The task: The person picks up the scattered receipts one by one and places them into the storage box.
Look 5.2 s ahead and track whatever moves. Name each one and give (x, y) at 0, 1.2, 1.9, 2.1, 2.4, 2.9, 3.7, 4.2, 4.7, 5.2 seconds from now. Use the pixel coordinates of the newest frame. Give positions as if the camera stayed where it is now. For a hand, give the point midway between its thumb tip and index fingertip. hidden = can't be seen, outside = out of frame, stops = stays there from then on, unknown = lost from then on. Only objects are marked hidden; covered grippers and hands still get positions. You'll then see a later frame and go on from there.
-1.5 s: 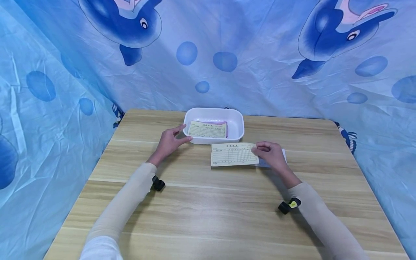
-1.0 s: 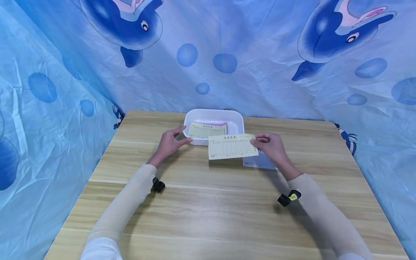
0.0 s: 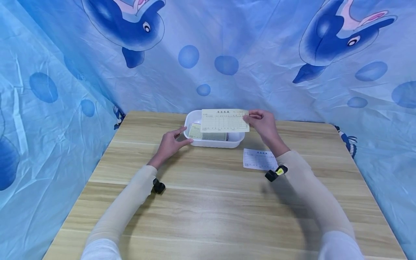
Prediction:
yellow receipt: (225, 121) (212, 123) (208, 128) (207, 129) (209, 132) stops
right hand: (242, 115) (225, 117) (218, 120) (218, 121) (222, 118) (239, 112) (276, 140) (281, 151) (281, 155) (281, 156)

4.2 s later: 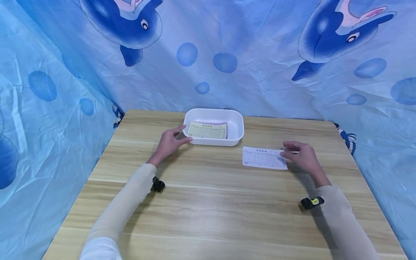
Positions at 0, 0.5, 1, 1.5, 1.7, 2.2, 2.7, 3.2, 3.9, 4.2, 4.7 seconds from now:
white receipt: (265, 158) (265, 158) (263, 154) (260, 155) (258, 154) (258, 151) (260, 149) (260, 142) (244, 127) (239, 122) (227, 114)
right hand: (280, 149) (280, 153) (280, 154) (281, 155) (281, 155) (280, 150) (285, 147) (286, 140) (272, 121) (264, 116) (248, 110)

